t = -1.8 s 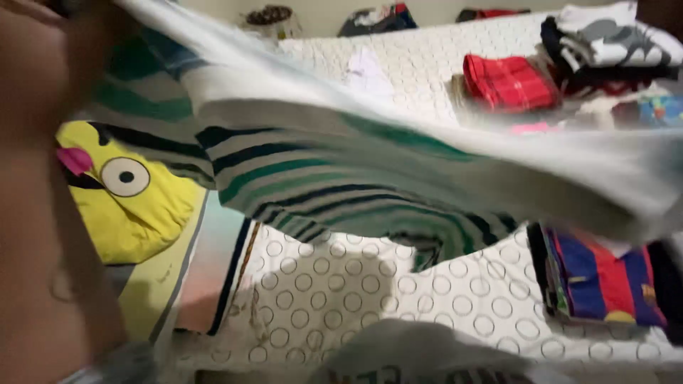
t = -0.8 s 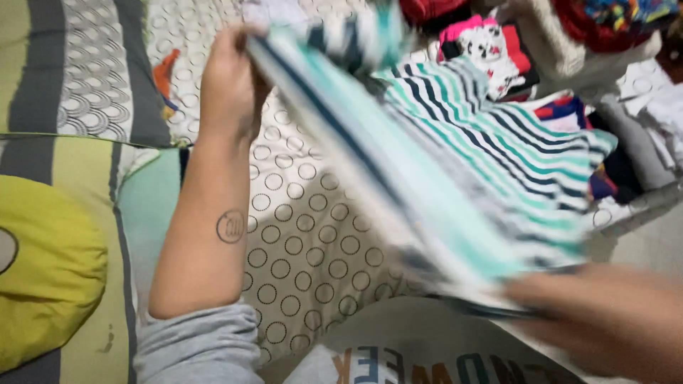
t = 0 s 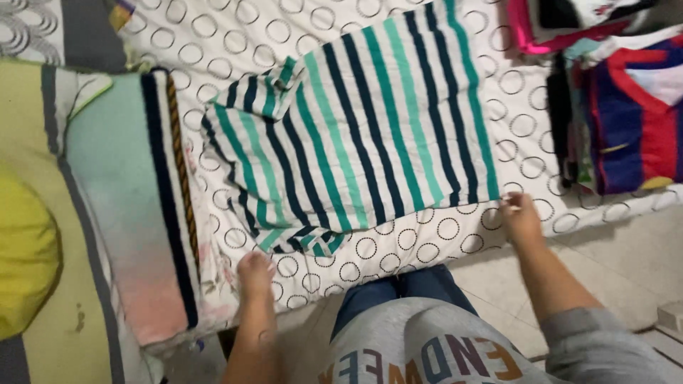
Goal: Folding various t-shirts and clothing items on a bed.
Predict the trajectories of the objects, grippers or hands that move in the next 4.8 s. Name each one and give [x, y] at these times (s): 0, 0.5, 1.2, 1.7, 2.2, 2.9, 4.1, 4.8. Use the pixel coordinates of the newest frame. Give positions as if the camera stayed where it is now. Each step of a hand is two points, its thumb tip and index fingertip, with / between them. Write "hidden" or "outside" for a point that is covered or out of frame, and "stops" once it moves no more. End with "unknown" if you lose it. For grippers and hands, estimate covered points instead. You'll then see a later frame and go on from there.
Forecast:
green, navy and white striped t-shirt: [357, 139] [359, 135] [364, 146] outside [369, 58] [378, 115] [390, 156] [387, 153]
left hand: [257, 251]/[260, 249] [278, 250]/[283, 251] [276, 250]/[269, 271] outside [220, 186]/[227, 192] [290, 259]/[294, 261] [266, 221]/[263, 225] [262, 253]/[261, 257]
right hand: [498, 204]/[505, 198] [508, 178]/[511, 181] [492, 189]/[509, 195] outside [564, 78]/[561, 83] [527, 164]/[524, 169] [525, 160]/[520, 164] [519, 184]/[518, 186]

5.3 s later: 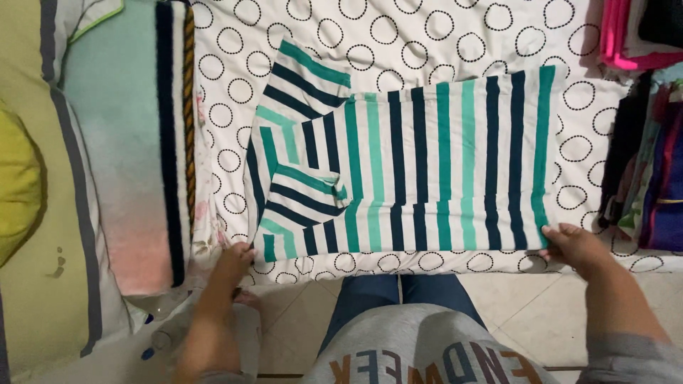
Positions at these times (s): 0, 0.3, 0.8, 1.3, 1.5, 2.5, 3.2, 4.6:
green, navy and white striped t-shirt: [406, 171] [409, 171] [413, 183] [425, 173] [436, 169] [424, 181] [429, 213] [411, 208]
left hand: [256, 253]/[253, 250] [300, 236]/[303, 236] [252, 220]/[262, 224] [298, 209]/[327, 204] [293, 198]/[307, 200] [302, 67]/[294, 61] [304, 246]/[311, 236] [245, 165]/[237, 168]
right hand: [547, 226]/[546, 231] [522, 214]/[520, 218] [571, 169]/[557, 173] [346, 204]/[344, 198] [356, 239]/[335, 227] [575, 76]/[559, 82] [573, 211]/[586, 196] [559, 170]/[572, 162]

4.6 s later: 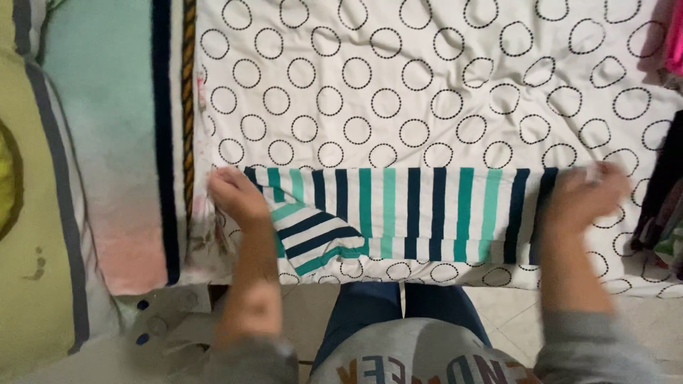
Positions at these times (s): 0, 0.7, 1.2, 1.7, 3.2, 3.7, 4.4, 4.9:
green, navy and white striped t-shirt: [411, 215] [433, 225] [433, 234] [434, 221] [363, 217] [332, 222] [330, 219] [313, 270]
left hand: [235, 167]/[227, 169] [282, 244]/[267, 240] [309, 237]/[320, 229] [392, 243]/[368, 193] [408, 211]/[413, 205] [279, 221]/[289, 205] [288, 246]/[276, 249] [222, 246]/[241, 239]
right hand: [570, 180]/[585, 172] [482, 239]/[497, 207] [378, 284]/[364, 256] [575, 223]/[614, 227] [408, 259]/[409, 227] [355, 250]/[348, 217] [334, 280]/[321, 236] [335, 260]/[311, 245]

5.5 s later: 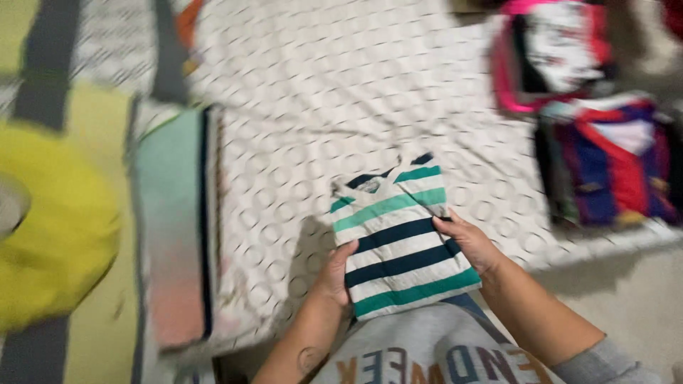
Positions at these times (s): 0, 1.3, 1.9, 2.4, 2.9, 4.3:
green, navy and white striped t-shirt: [400, 240] outside [545, 88] stops
white camisole with thin straps: hidden outside outside outside outside [403, 182]
left hand: [344, 240]/[370, 234] [567, 207]/[557, 203] [421, 202]/[420, 200] [334, 64]/[331, 62] outside [396, 181]/[392, 172]
right hand: [434, 218]/[425, 207] [658, 171]/[662, 154] [477, 141]/[481, 125] [394, 125]/[415, 126] [392, 134]/[415, 123] [413, 194]/[400, 180]

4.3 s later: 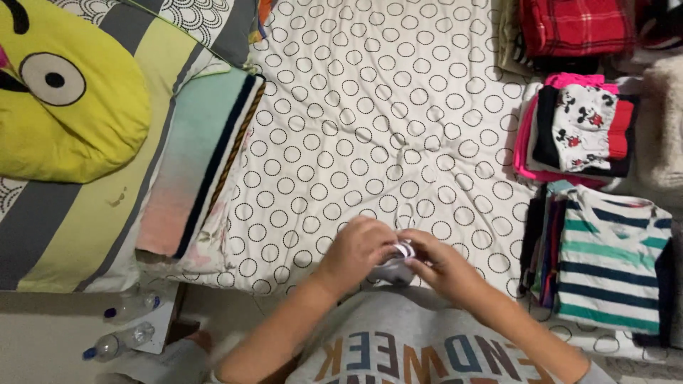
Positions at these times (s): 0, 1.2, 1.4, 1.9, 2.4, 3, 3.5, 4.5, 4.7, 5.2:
white camisole with thin straps: [395, 263] [374, 168] [363, 109] [385, 198] [399, 210] [405, 212] [404, 219] [402, 203] [406, 200] [410, 200]
left hand: [393, 247]/[392, 236] [271, 110]/[263, 105] [250, 78]/[242, 56] [321, 267]/[328, 262] [386, 284]/[384, 269] [324, 188]/[328, 176] [331, 270]/[333, 275] [342, 197]/[337, 190] [358, 196]/[356, 184] [384, 205]/[382, 206]
right hand: [406, 265]/[399, 245] [520, 125]/[529, 129] [515, 86]/[524, 91] [461, 270]/[462, 251] [392, 291]/[386, 275] [551, 228]/[539, 228] [478, 294]/[460, 282] [461, 205]/[462, 209] [454, 222]/[469, 230] [401, 243]/[390, 248]

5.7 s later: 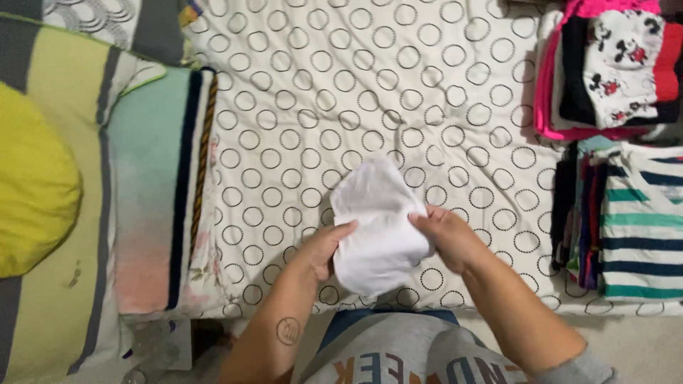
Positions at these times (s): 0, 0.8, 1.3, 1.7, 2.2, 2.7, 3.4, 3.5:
white camisole with thin straps: [379, 226] [339, 184] [348, 194] [354, 200] [356, 200] [349, 201] [348, 192] [347, 192]
left hand: [352, 218]/[366, 226] [324, 214]/[327, 218] [337, 194]/[336, 179] [360, 160]/[363, 153] [353, 158]/[351, 161] [354, 160]/[355, 159] [325, 145]/[312, 130] [330, 143]/[321, 131]
right hand: [408, 216]/[401, 217] [370, 205]/[374, 209] [375, 208]/[381, 215] [377, 207]/[383, 217] [377, 208]/[382, 219] [368, 198]/[382, 197] [365, 222]/[344, 221] [364, 222]/[344, 222]

